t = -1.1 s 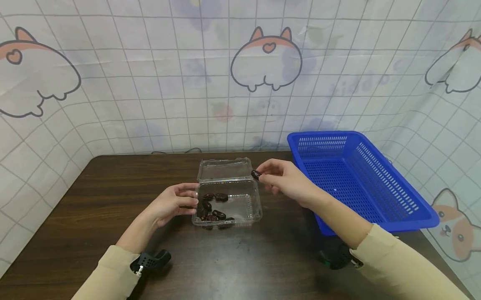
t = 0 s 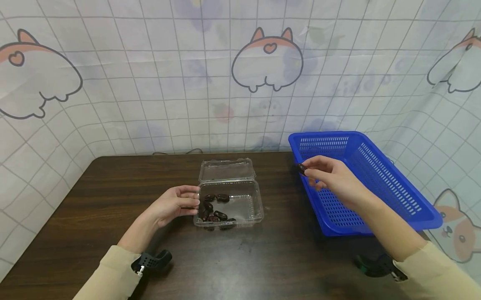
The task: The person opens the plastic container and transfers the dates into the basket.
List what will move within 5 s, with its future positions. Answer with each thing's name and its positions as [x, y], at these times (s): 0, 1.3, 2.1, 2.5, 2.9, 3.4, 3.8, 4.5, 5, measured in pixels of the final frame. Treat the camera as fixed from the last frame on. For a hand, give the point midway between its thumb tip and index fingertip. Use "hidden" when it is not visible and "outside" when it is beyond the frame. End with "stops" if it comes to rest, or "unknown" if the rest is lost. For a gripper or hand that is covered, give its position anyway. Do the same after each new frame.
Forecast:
dark brown date: [301, 169] [333, 179] [335, 190] [338, 210] stops
right hand: [300, 169] [333, 177] [334, 182] [331, 178] [322, 174] [308, 169] [293, 166] [272, 168] [258, 173]

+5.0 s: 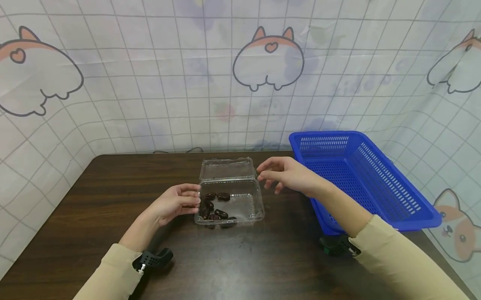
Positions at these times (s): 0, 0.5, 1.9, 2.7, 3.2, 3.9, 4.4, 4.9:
right hand: [258, 172] [242, 183] [228, 192] [221, 198] stops

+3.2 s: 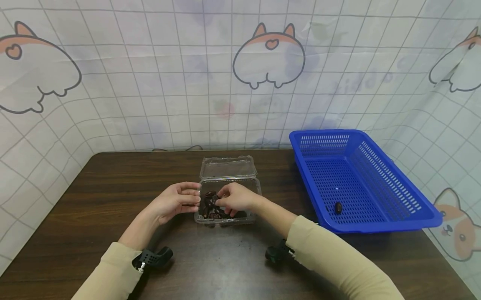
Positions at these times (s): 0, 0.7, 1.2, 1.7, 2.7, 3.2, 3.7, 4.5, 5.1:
dark brown date: [216, 197] hidden hidden hidden [225, 190] [230, 183] [240, 177] [268, 171] [290, 168]
right hand: [217, 198] [216, 200] [215, 200] [217, 197] [225, 186] [231, 181] [241, 176] [267, 168] [289, 166]

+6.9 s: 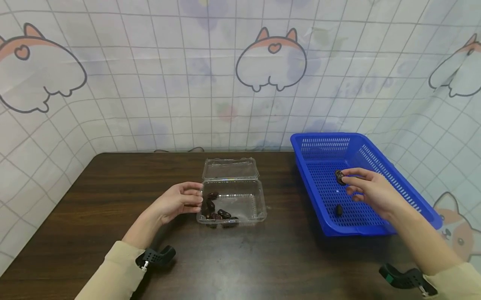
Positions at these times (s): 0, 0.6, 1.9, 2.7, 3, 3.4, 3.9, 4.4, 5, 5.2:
dark brown date: [340, 178] [330, 200] stops
right hand: [337, 175] [335, 178] [301, 166] [262, 176] [251, 181] [240, 188] [229, 199] [225, 206] [224, 210] [225, 211]

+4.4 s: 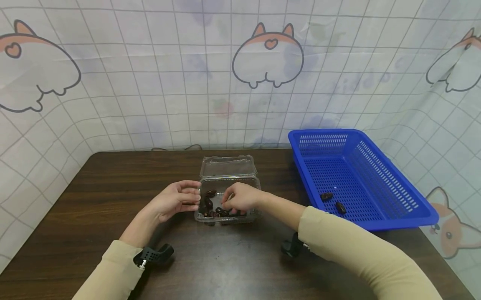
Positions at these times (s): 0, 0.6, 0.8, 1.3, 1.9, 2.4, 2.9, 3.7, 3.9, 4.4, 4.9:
dark brown date: [222, 212] [221, 211] [221, 211] [221, 211] [220, 205] [220, 199] [221, 196] [247, 183] [257, 182] [278, 174] [295, 170]
right hand: [222, 204] [221, 208] [222, 208] [222, 208] [221, 202] [219, 196] [219, 191] [246, 181] [255, 179] [276, 172] [291, 168]

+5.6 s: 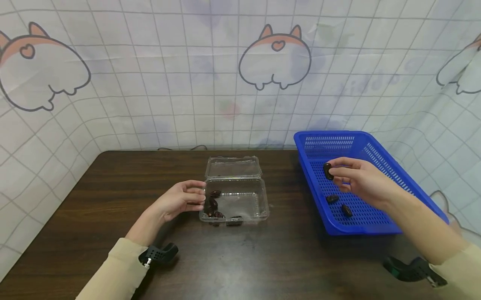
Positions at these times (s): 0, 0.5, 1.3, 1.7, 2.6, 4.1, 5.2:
dark brown date: [328, 171] [345, 179] hidden hidden hidden hidden hidden
right hand: [324, 168] [341, 176] [344, 184] [327, 176] [273, 179] [237, 198] [236, 210]

